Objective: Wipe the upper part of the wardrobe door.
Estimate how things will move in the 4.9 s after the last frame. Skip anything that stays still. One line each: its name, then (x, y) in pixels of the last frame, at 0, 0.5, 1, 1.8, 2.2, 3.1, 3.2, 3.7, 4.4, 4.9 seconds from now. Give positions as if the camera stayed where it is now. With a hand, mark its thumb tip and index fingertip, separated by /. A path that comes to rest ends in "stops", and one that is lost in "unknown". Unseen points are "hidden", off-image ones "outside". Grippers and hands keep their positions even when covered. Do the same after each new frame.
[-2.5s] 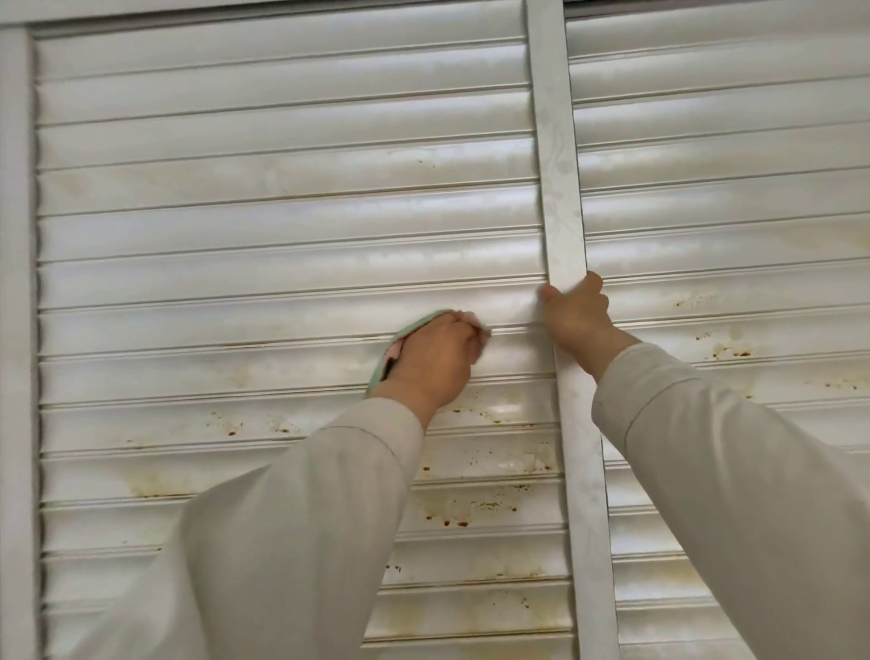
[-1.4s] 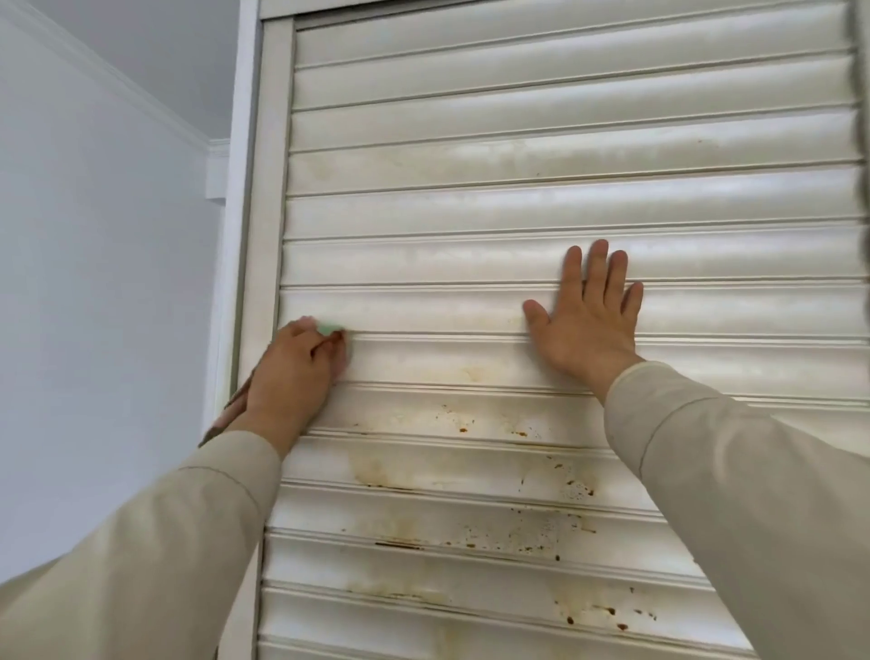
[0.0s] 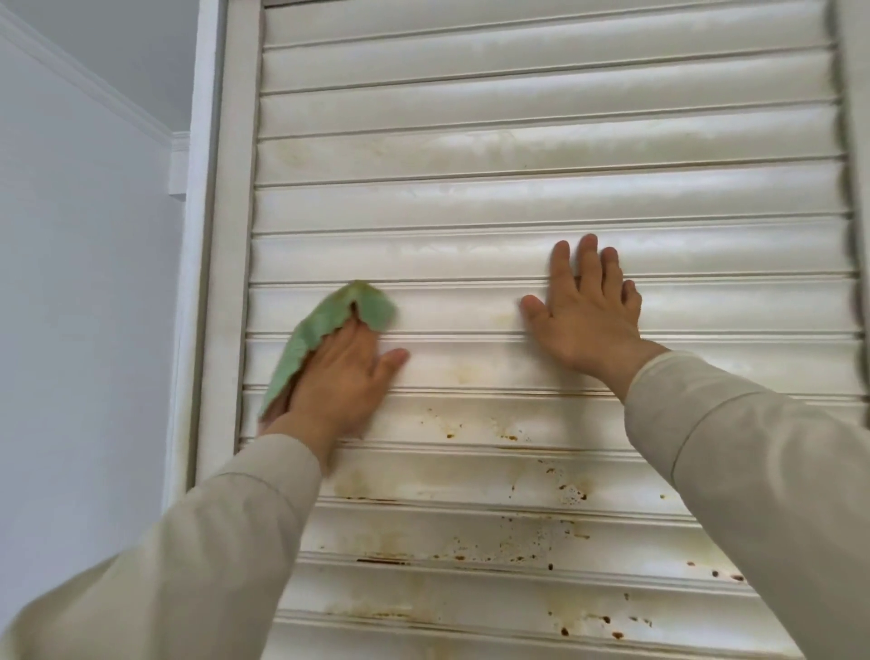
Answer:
green and pink cleaning cloth: (315, 333) (511, 355) (343, 312) (239, 331) (470, 310) (697, 285) (743, 309) (821, 343) outside (601, 396)
left hand: (403, 347)/(375, 306) (651, 389)/(625, 327) (409, 310)/(363, 295) (336, 302)/(282, 284) (573, 343)/(522, 280) (854, 326)/(779, 260) outside/(839, 292) outside outside/(868, 329) (648, 404)/(568, 360)
right hand: (528, 295)/(560, 243) (559, 269)/(546, 260) (574, 262)/(583, 229) (540, 274)/(568, 225) (630, 249)/(648, 211) outside/(862, 323) outside/(837, 334) outside/(854, 356) outside/(864, 351) outside/(864, 357)

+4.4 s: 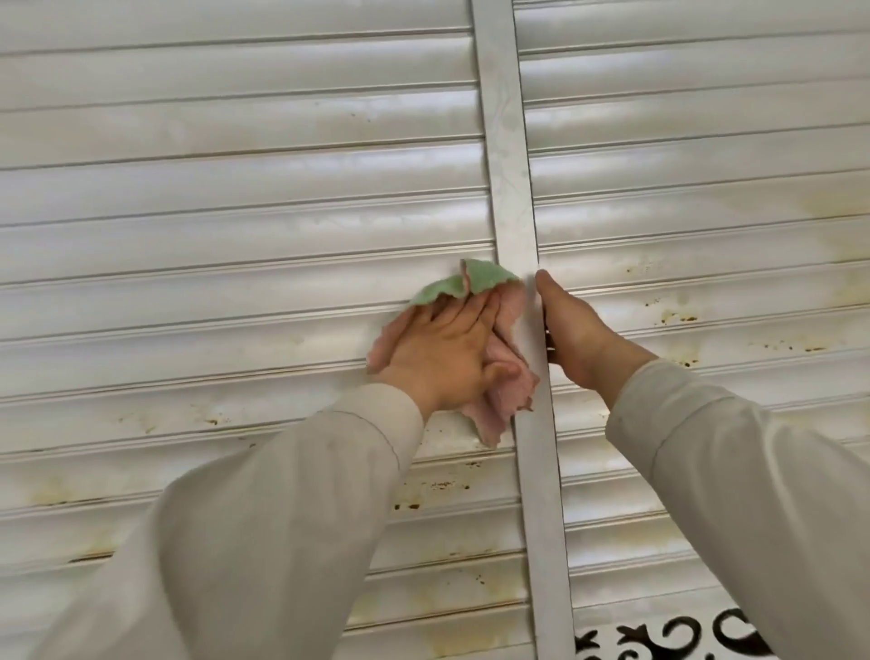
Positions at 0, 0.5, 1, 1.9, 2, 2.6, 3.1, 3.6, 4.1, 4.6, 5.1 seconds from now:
green and pink cleaning cloth: (492, 340) (292, 372) (472, 400) (417, 414) (440, 404) (427, 425) (442, 417) (481, 414) (331, 430) (269, 440) (93, 462)
left hand: (513, 361)/(497, 289) (326, 375)/(269, 341) (494, 369)/(501, 352) (428, 335)/(431, 335) (441, 327)/(439, 332) (455, 372)/(444, 359) (460, 337)/(455, 335) (479, 326)/(472, 331) (327, 354)/(323, 346) (248, 358)/(251, 356) (103, 380)/(82, 378)
right hand: (535, 272)/(510, 306) (527, 277)/(522, 310) (520, 271)/(513, 312) (523, 281)/(523, 306) (522, 281)/(525, 306) (522, 278)/(522, 306) (523, 278)/(525, 303) (524, 280)/(521, 307) (523, 280)/(524, 311) (451, 331)/(514, 321) (232, 315)/(288, 263)

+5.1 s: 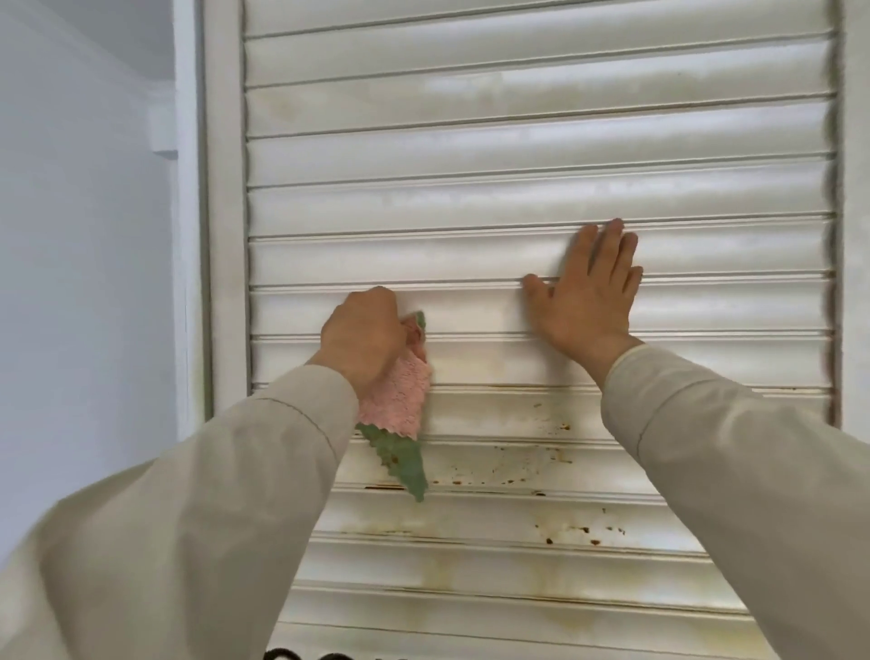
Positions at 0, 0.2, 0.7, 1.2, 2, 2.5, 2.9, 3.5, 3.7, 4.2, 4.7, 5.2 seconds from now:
green and pink cleaning cloth: (398, 401) (395, 396) (486, 397) (462, 393) (353, 345) (354, 385) (361, 377) (404, 386) (308, 389) (394, 385) (297, 422) (363, 423)
left hand: (408, 327)/(391, 324) (416, 332)/(392, 324) (504, 316)/(484, 313) (474, 325)/(443, 327) (350, 322)/(363, 331) (377, 335)/(372, 342) (384, 332)/(373, 323) (417, 332)/(405, 333) (323, 330)/(293, 334) (393, 371)/(390, 356) (288, 366)/(279, 382) (391, 371)/(370, 374)
right hand: (533, 276)/(591, 228) (524, 281)/(586, 229) (524, 284)/(577, 232) (527, 278)/(580, 231) (444, 285)/(482, 231) stops

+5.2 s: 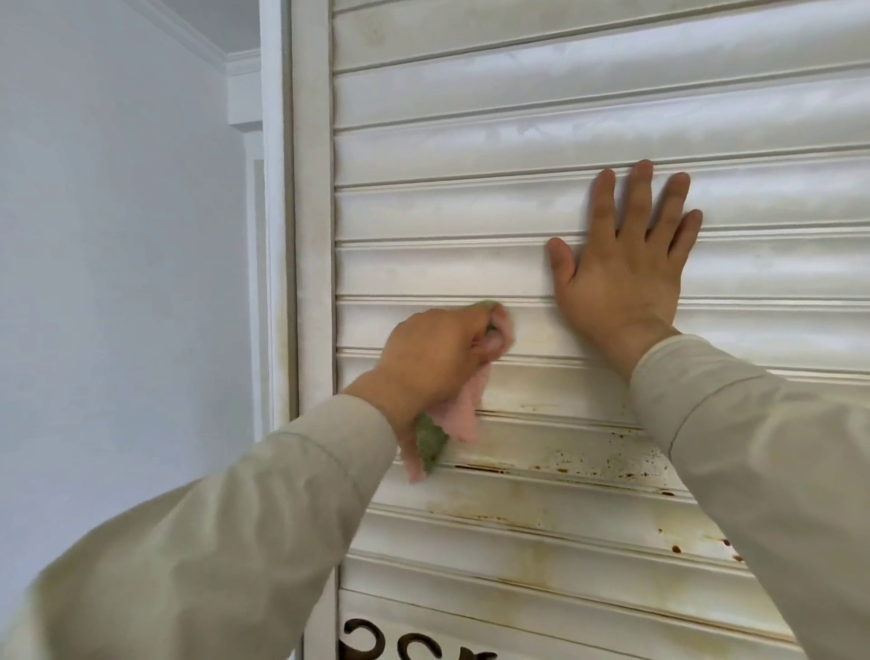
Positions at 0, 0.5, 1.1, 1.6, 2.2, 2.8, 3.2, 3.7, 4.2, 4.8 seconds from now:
green and pink cleaning cloth: (459, 397) (379, 384) (524, 395) (594, 362) (491, 378) (720, 398) (750, 423) outside outside outside
left hand: (491, 340)/(470, 342) (419, 342)/(371, 346) (552, 328)/(515, 332) (597, 330)/(573, 321) (477, 316)/(469, 338) (754, 345)/(703, 341) (783, 348)/(742, 352) outside outside outside
right hand: (561, 240)/(614, 177) (562, 239)/(613, 176) (568, 245)/(609, 179) (587, 254)/(605, 186) (715, 269)/(740, 195) outside outside outside outside outside

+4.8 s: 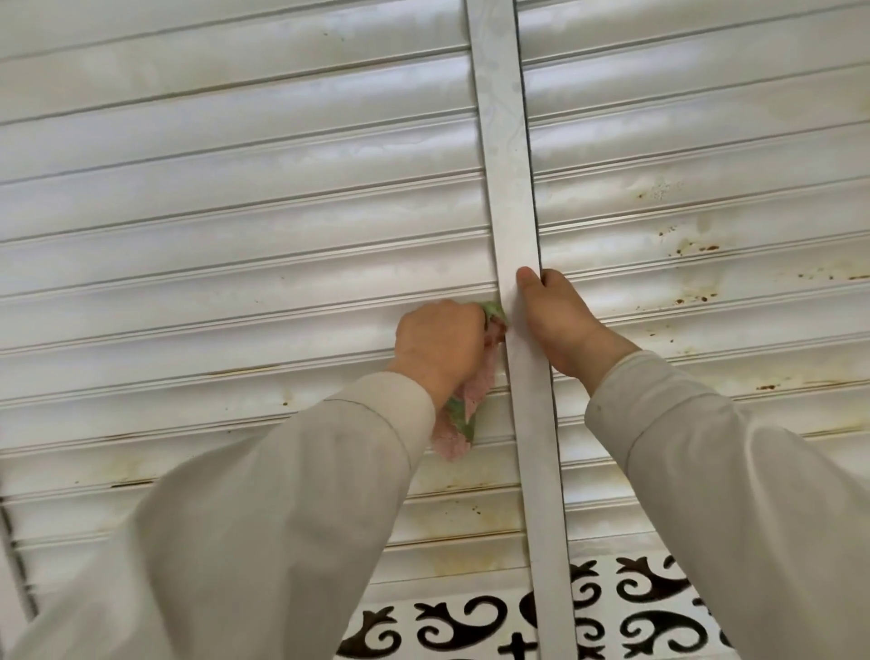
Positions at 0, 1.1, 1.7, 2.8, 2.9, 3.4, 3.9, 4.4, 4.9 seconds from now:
green and pink cleaning cloth: (473, 385) (475, 382) (294, 401) (236, 420) (221, 421) (282, 428) (136, 417) (197, 365) (66, 392)
left hand: (475, 328)/(467, 331) (464, 334)/(461, 335) (292, 350)/(280, 363) (248, 353)/(245, 361) (227, 360)/(220, 369) (286, 359)/(284, 368) (133, 374)/(113, 391) (213, 375)/(207, 359) (71, 406)/(60, 377)
right hand: (527, 263)/(522, 275) (517, 269)/(521, 279) (305, 289)/(336, 250) (264, 306)/(281, 239) (260, 306)/(280, 241) (280, 301)/(286, 245) (281, 311)/(288, 248) (280, 311)/(287, 247) (227, 316)/(245, 255)

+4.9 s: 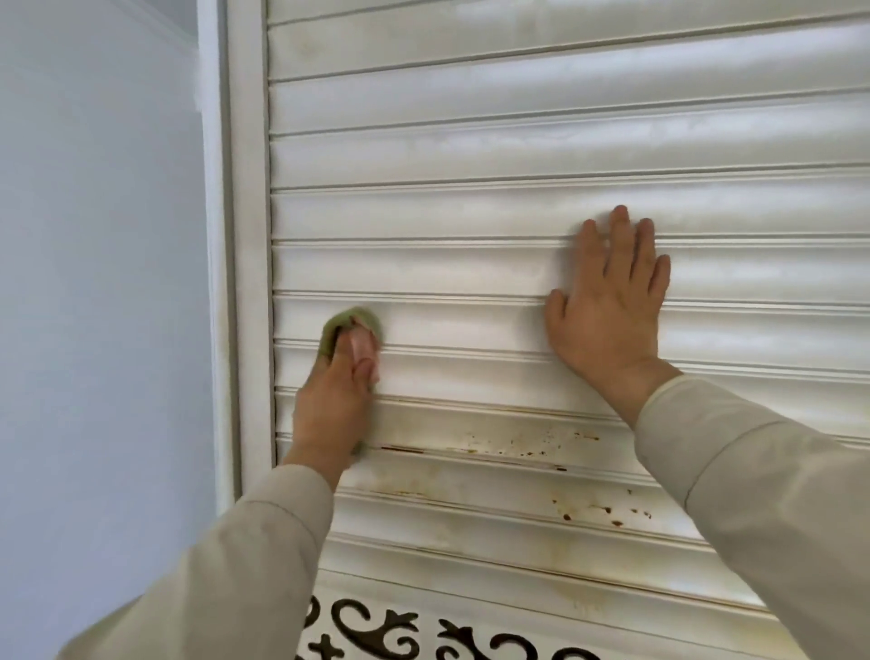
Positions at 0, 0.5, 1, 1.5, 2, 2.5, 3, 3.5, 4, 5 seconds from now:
green and pink cleaning cloth: (356, 343) (402, 381) (444, 413) (365, 415) (398, 419) (475, 426) (513, 424) (519, 427) (821, 440) outside
left hand: (362, 358)/(349, 326) (406, 401)/(405, 389) (446, 373)/(438, 385) (365, 379)/(361, 369) (407, 380)/(396, 375) (468, 389)/(458, 383) (516, 378)/(468, 393) (489, 364)/(474, 379) (796, 375)/(800, 375) outside
right hand: (561, 293)/(594, 229) (449, 308)/(468, 244) (450, 309)/(465, 240) (448, 310)/(467, 243) (448, 306)/(465, 240) (504, 318)/(512, 258) (744, 325)/(754, 290) outside outside outside

